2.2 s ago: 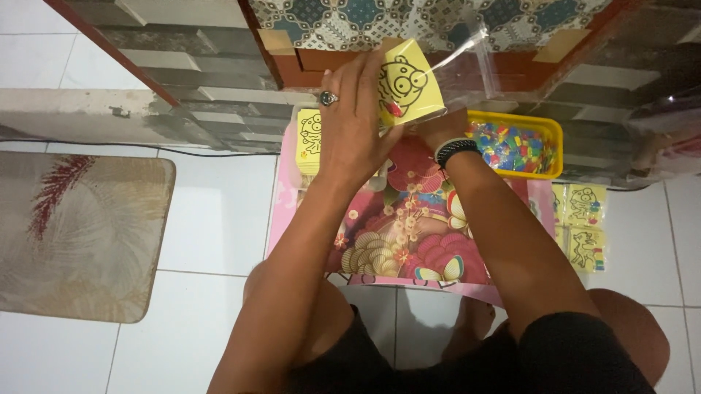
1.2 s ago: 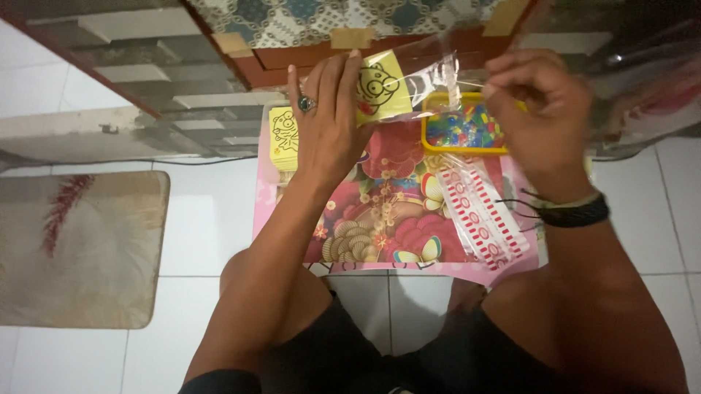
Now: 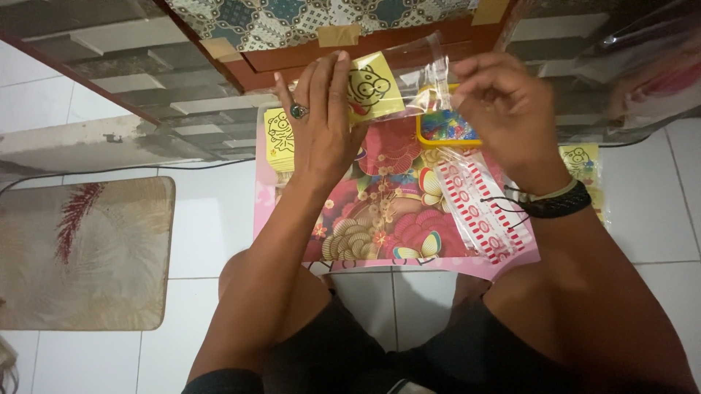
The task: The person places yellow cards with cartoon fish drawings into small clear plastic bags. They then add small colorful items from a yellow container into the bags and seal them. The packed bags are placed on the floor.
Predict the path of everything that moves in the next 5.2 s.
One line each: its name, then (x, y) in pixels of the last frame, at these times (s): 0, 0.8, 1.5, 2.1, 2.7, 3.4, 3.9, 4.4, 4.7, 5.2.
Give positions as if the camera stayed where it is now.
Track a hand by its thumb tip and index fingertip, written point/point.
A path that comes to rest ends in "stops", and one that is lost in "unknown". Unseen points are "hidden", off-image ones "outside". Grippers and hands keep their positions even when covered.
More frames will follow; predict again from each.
clear bag with yellow fish card and colorful items: (372, 88) (390, 104) (413, 93) (415, 91) (390, 73) (385, 99) (383, 110) (389, 157) stops
thin wooden stick: (446, 95) (431, 106) hidden hidden hidden hidden hidden hidden hidden hidden
left hand: (363, 114)/(344, 59) (380, 116)/(374, 70) (417, 145)/(346, 61) (374, 120)/(380, 106) (365, 109)/(365, 98) (364, 107)/(365, 97) (370, 110)/(367, 95) (393, 135)/(391, 118) (388, 133)/(386, 121) (381, 117)/(383, 112)
right hand: (455, 96)/(460, 94) (433, 113)/(438, 108) (426, 113)/(430, 105) (427, 114)/(429, 109) (454, 84)/(435, 85) (432, 103)/(425, 99) (434, 100)/(430, 90) (413, 129)/(411, 127) (434, 107)/(438, 100) (407, 119)/(402, 113)

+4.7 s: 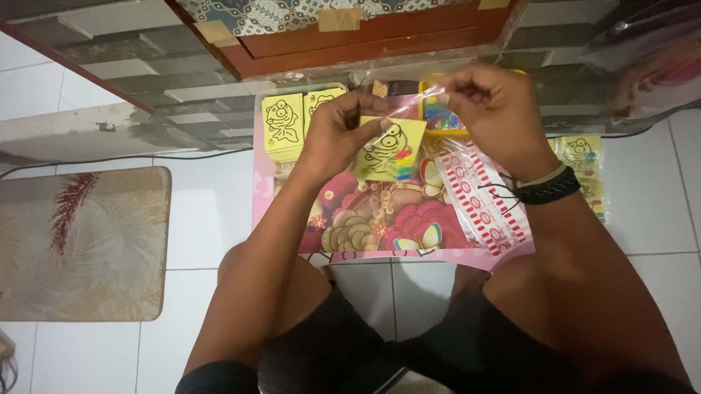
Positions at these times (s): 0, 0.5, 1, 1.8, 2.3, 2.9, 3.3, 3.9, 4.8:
clear bag with yellow fish card and colorful items: (390, 148) (388, 145) (386, 140) (395, 125) (390, 128) (388, 132) (387, 138) (402, 130) (640, 180)
left hand: (390, 122)/(389, 110) (384, 106)/(386, 100) (370, 106)/(378, 97) (371, 103)/(385, 87) (380, 115)/(384, 90) (378, 115)/(384, 99) (375, 118)/(365, 115) (382, 104)/(380, 106) (534, 135)/(537, 137)
right hand: (439, 95)/(444, 88) (411, 108)/(406, 102) (419, 106)/(414, 98) (434, 88)/(461, 57) (422, 109)/(419, 85) (421, 113)/(417, 92) (416, 115)/(420, 114) (426, 103)/(433, 107) (675, 172)/(675, 177)

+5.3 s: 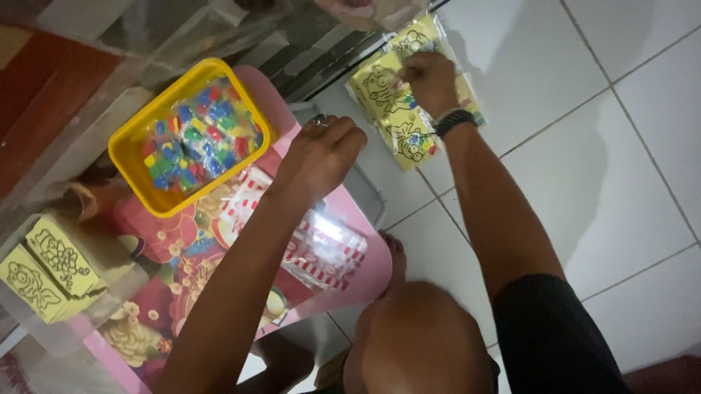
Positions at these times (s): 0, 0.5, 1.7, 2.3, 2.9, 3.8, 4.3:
clear bag with yellow fish card and colorful items: (422, 82) (452, 101) stops
empty clear plastic bag: hidden hidden hidden hidden (265, 212) (174, 246) outside
left hand: (334, 150)/(351, 149) (361, 146)/(352, 146) (340, 140)/(347, 134) (88, 320)/(83, 333) (106, 316)/(103, 284) (127, 256)/(131, 254) outside
right hand: (402, 69)/(402, 76) (397, 78)/(394, 81) (430, 110)/(422, 109) (212, 200)/(223, 201) (231, 182)/(235, 177) (202, 246)/(192, 224) (89, 264)/(90, 242)

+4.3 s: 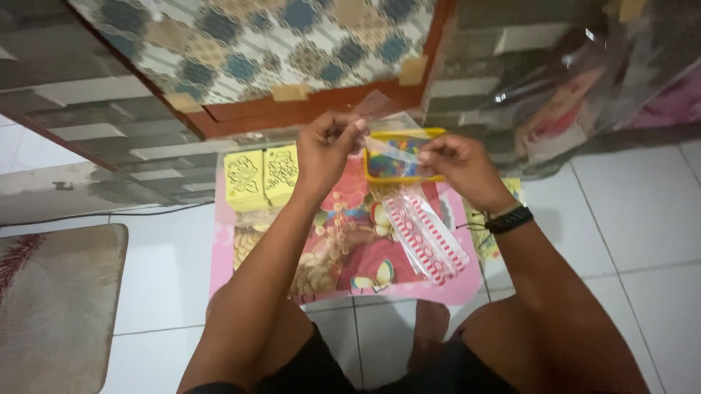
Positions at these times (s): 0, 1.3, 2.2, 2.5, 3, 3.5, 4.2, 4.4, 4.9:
empty clear plastic bag: (389, 129) (349, 174) (345, 167) (347, 157) (352, 179) (362, 176) (359, 182) (332, 176) (235, 129)
left hand: (362, 123)/(361, 120) (351, 182)/(359, 179) (342, 160)/(340, 147) (332, 147)/(337, 143) (360, 188)/(345, 124) (352, 187)/(363, 136) (342, 187)/(342, 181) (321, 170)/(323, 167) (229, 156)/(228, 151)
right hand: (422, 154)/(421, 149) (355, 164)/(353, 154) (353, 158)/(352, 137) (371, 134)/(366, 157) (357, 170)/(354, 168) (365, 157)/(364, 136) (365, 154)/(366, 133) (370, 147)/(370, 134) (297, 192)/(293, 182)

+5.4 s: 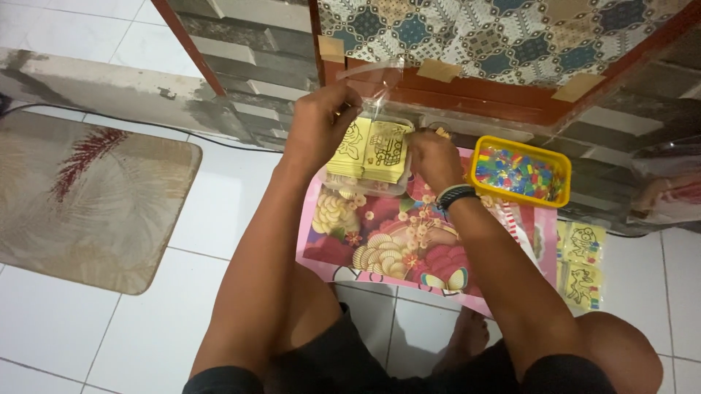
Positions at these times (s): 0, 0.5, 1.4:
empty clear plastic bag: (377, 88) (433, 112) (488, 184)
yellow card with flower drawing: (399, 148) (535, 107) (568, 132)
left hand: (356, 109)/(358, 104) (408, 128)/(413, 121) (480, 174)/(488, 171)
right hand: (409, 150)/(406, 145) (540, 133)/(566, 107) (525, 163)/(529, 153)

